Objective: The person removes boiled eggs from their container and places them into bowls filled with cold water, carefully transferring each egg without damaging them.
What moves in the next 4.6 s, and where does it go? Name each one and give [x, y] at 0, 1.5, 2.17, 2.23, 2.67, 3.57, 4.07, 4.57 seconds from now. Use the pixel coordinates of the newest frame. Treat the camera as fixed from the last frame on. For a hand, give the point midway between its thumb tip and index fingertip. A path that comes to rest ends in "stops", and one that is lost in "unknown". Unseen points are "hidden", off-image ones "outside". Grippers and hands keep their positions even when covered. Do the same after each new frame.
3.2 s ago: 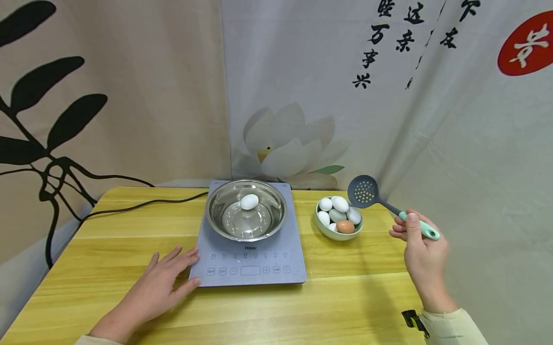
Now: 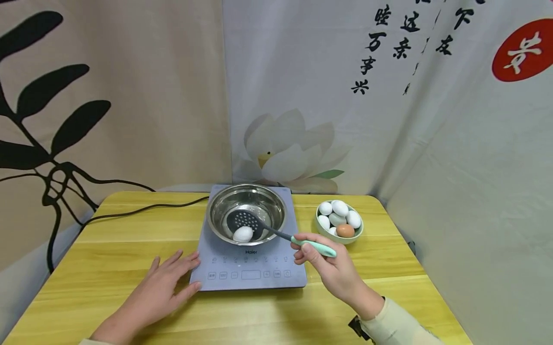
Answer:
gray slotted spoon with mint handle: [279, 234] [360, 237] [359, 242] [359, 242] [362, 245] [358, 239] [394, 222] hidden
white egg: [243, 234] [316, 213] [330, 213] [331, 214] [327, 212] [332, 223] stops
right hand: [294, 243] [384, 241] [386, 247] [386, 247] [391, 252] [388, 254] [415, 239] unknown

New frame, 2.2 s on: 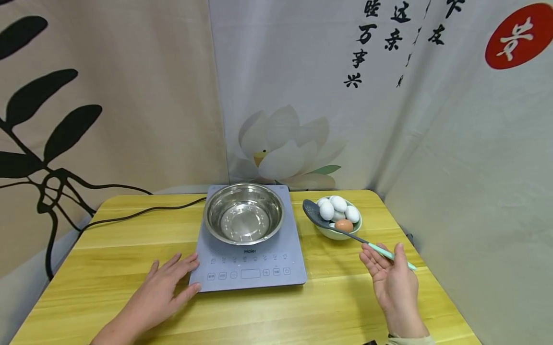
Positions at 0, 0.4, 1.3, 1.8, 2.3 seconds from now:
gray slotted spoon with mint handle: [356, 238] [358, 240] [355, 235] [390, 216] hidden
right hand: [383, 241] [388, 246] [385, 248] [411, 232] unknown

